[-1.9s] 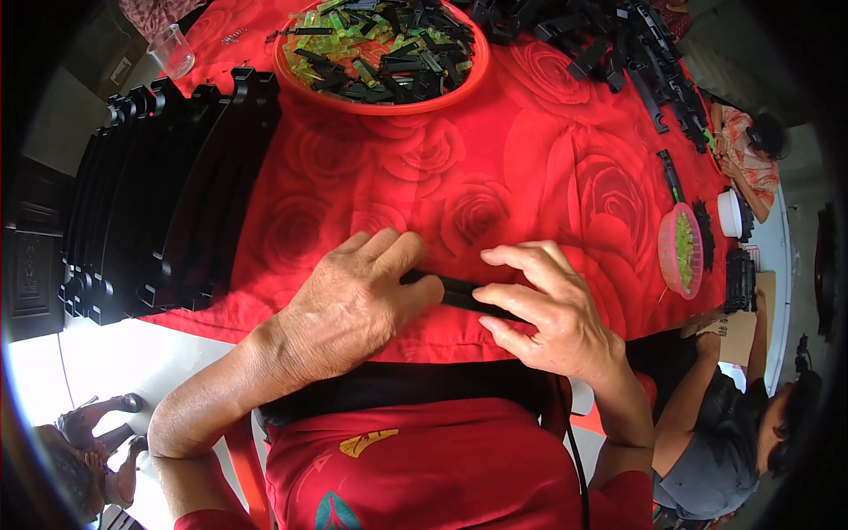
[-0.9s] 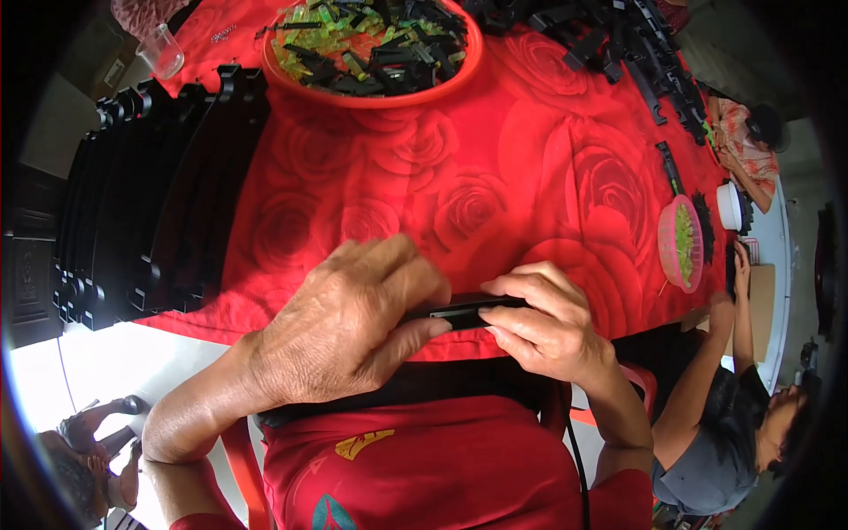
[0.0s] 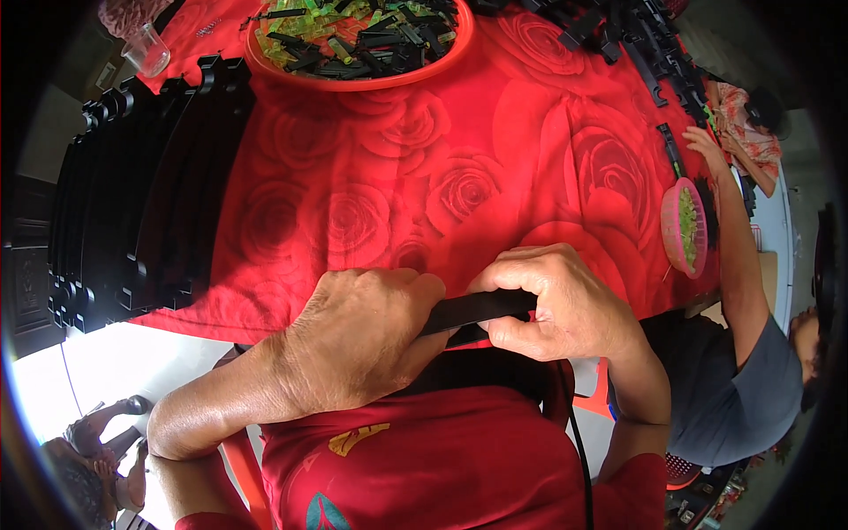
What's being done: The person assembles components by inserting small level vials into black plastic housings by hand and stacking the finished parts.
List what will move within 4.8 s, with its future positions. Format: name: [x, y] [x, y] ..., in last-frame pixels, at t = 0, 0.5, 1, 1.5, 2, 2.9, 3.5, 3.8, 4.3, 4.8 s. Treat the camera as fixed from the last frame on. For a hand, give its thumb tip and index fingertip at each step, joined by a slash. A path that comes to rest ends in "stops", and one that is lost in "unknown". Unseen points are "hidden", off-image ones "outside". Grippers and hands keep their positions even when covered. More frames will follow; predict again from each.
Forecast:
black plastic level housing: [457, 315] [458, 315] [458, 305] [457, 261] [438, 235] [442, 235] [443, 238] [445, 239] [449, 247] [455, 249]
left hand: [435, 335]/[423, 314] [430, 335]/[416, 312] [442, 323]/[430, 302] [458, 274]/[458, 276] [458, 273]/[425, 252] [451, 279]/[418, 250] [454, 277]/[421, 249] [457, 279]/[425, 241] [461, 288]/[432, 243] [464, 291]/[434, 244]
right hand: [496, 330]/[481, 300] [491, 328]/[476, 300] [495, 318]/[474, 286] [474, 306]/[475, 254] [428, 303]/[428, 210] [424, 291]/[441, 218] [429, 291]/[445, 229] [435, 294]/[449, 237] [438, 297]/[459, 248] [438, 300]/[467, 255]

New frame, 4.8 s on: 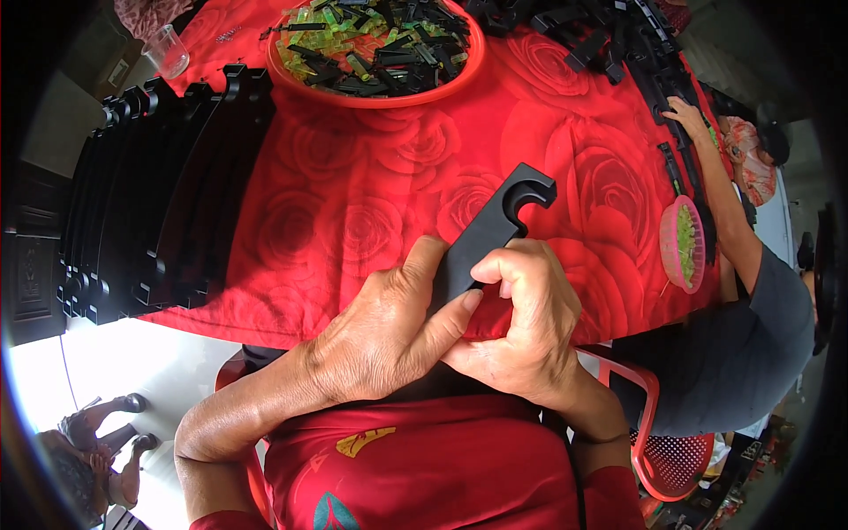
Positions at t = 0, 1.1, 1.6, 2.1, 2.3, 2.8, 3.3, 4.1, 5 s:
black plastic level housing: [462, 262] [452, 289] [450, 294] [443, 293] [441, 290] [445, 326] [440, 314] [125, 161] [87, 193]
left hand: [470, 302]/[442, 258] [435, 314]/[427, 296] [437, 315]/[421, 299] [430, 317]/[414, 295] [426, 313]/[413, 291] [411, 367]/[412, 298] [383, 343]/[394, 301] [131, 201]/[123, 189] [139, 171]/[112, 178]
right hand: [445, 309]/[475, 267] [487, 285]/[499, 228] [487, 284]/[501, 249] [481, 278]/[493, 246] [481, 274]/[495, 242] [484, 339]/[524, 310] [483, 319]/[539, 277] [499, 237]/[494, 224] [489, 245]/[483, 234]

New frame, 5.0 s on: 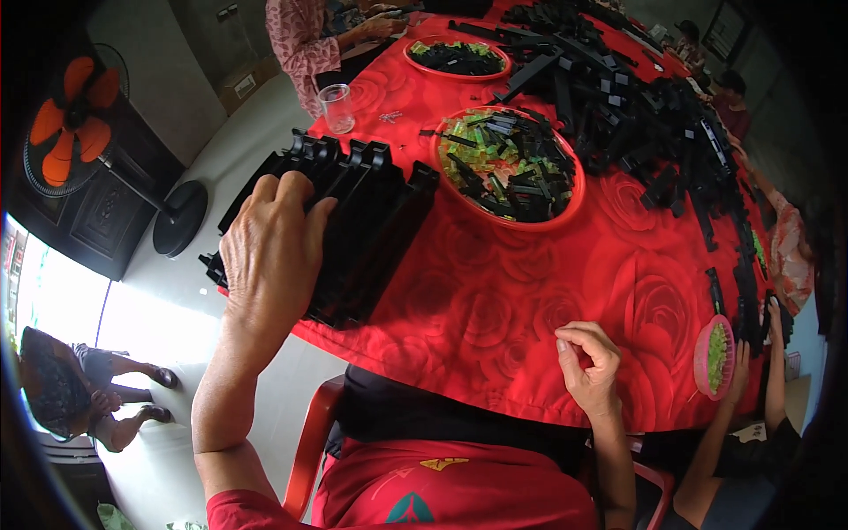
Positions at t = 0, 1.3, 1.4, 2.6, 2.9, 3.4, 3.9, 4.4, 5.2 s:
black plastic level housing: hidden [601, 170] [609, 192] [513, 357] [515, 357] [515, 362] [523, 369] stops
small green level vial: hidden hidden hidden hidden [490, 184] [539, 230] [552, 364] [532, 373] [522, 375]
left hand: [329, 208]/[299, 201] [470, 345]/[480, 330] [470, 344]/[480, 329] [476, 374]/[492, 358] [475, 377]/[490, 361] [474, 381]/[485, 367] [482, 383]/[491, 373] [486, 386]/[497, 372] [490, 392]/[502, 372]
right hand: [560, 341]/[558, 332] [636, 208]/[632, 197] [645, 233]/[640, 221] [559, 223]/[551, 212] [499, 193]/[502, 187] [541, 243]/[533, 214] [556, 368]/[565, 356] [548, 377]/[550, 365] [540, 377]/[540, 366]

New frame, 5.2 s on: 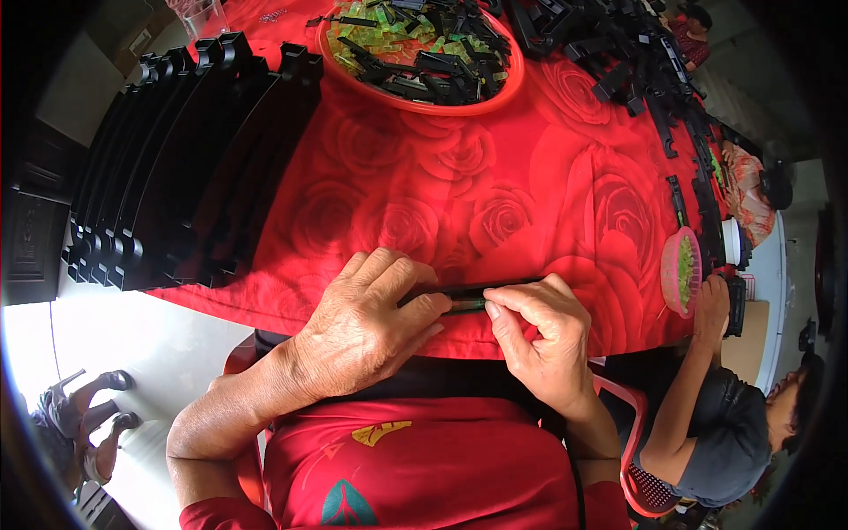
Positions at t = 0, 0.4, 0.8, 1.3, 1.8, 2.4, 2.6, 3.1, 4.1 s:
black plastic level housing: [461, 299] [460, 299] [461, 305] [460, 308] [466, 310] [465, 314] [466, 314] [468, 320] [482, 315]
left hand: [431, 331]/[442, 305] [428, 330]/[441, 309] [422, 335]/[443, 313] [416, 341]/[441, 318] [417, 350]/[450, 320] [418, 352]/[450, 328] [420, 353]/[451, 329] [427, 357]/[459, 334] [450, 327]/[471, 314]
right hand: [493, 306]/[490, 292] [500, 318]/[492, 298] [500, 326]/[491, 306] [495, 332]/[493, 306] [498, 326]/[487, 307] [495, 327]/[488, 313] [494, 325]/[488, 314] [496, 331]/[491, 321] [517, 326]/[512, 319]

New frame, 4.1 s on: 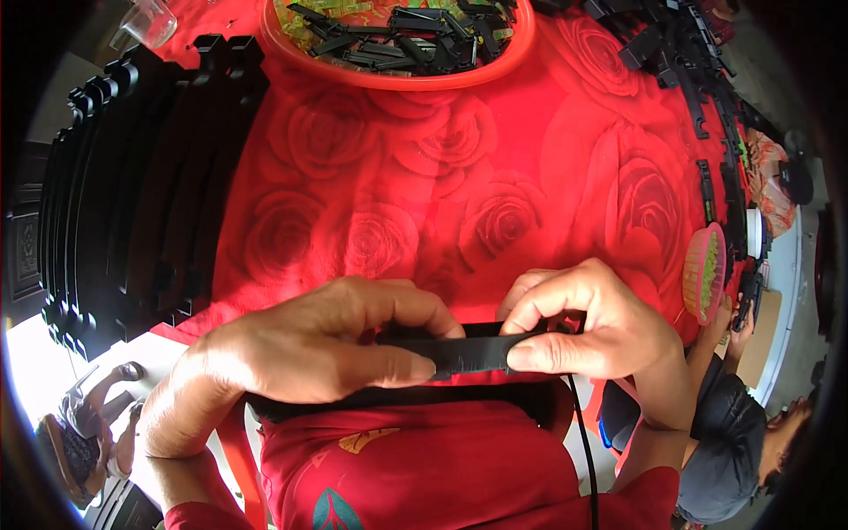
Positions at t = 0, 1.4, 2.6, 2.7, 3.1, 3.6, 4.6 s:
black plastic level housing: [470, 352] [473, 311] [476, 310] [475, 310] [476, 309] [470, 312] [471, 314]
left hand: [429, 372]/[457, 352] [416, 347]/[458, 327] [417, 347]/[460, 328] [414, 344]/[457, 326] [416, 341]/[462, 327] [416, 353]/[464, 334] [413, 350]/[458, 331]
right hand: [511, 369]/[508, 353] [517, 319]/[505, 314] [513, 321]/[509, 313] [514, 319]/[510, 312] [512, 319]/[507, 314] [501, 328]/[496, 317] [512, 322]/[503, 314]

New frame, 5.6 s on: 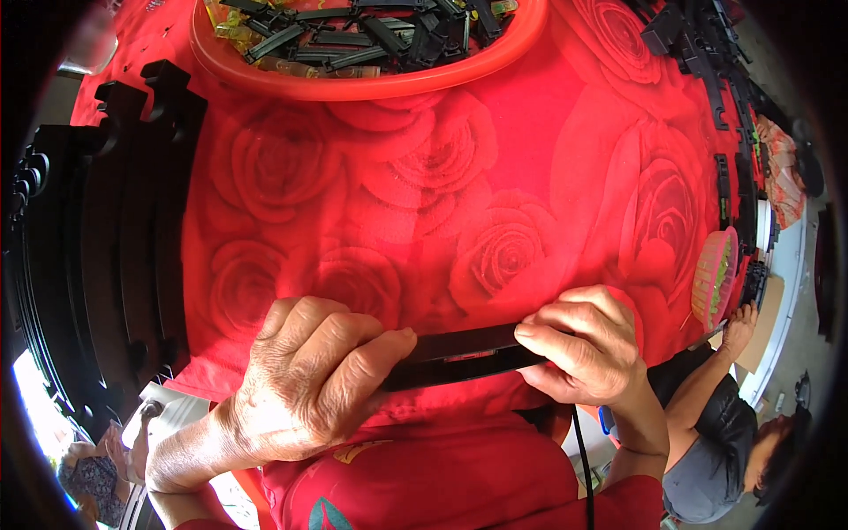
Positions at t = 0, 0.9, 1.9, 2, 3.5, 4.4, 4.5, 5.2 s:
black plastic level housing: [457, 356] [462, 354] [465, 347] [464, 348] [458, 340] [448, 316] [451, 320] [462, 317]
small green level vial: hidden hidden hidden hidden [466, 345] [459, 317] [460, 321] hidden
left hand: [387, 385]/[401, 335] [416, 394]/[451, 375] [407, 389]/[450, 368] [407, 390]/[454, 368] [398, 377]/[436, 360] [369, 346]/[383, 292] [367, 348]/[380, 299] [401, 362]/[445, 342]
right hand: [521, 355]/[516, 328] [502, 367]/[495, 360] [507, 358]/[499, 353] [505, 359]/[497, 353] [505, 349]/[495, 343] [517, 318]/[517, 291] [518, 325]/[517, 298] [505, 336]/[494, 328]

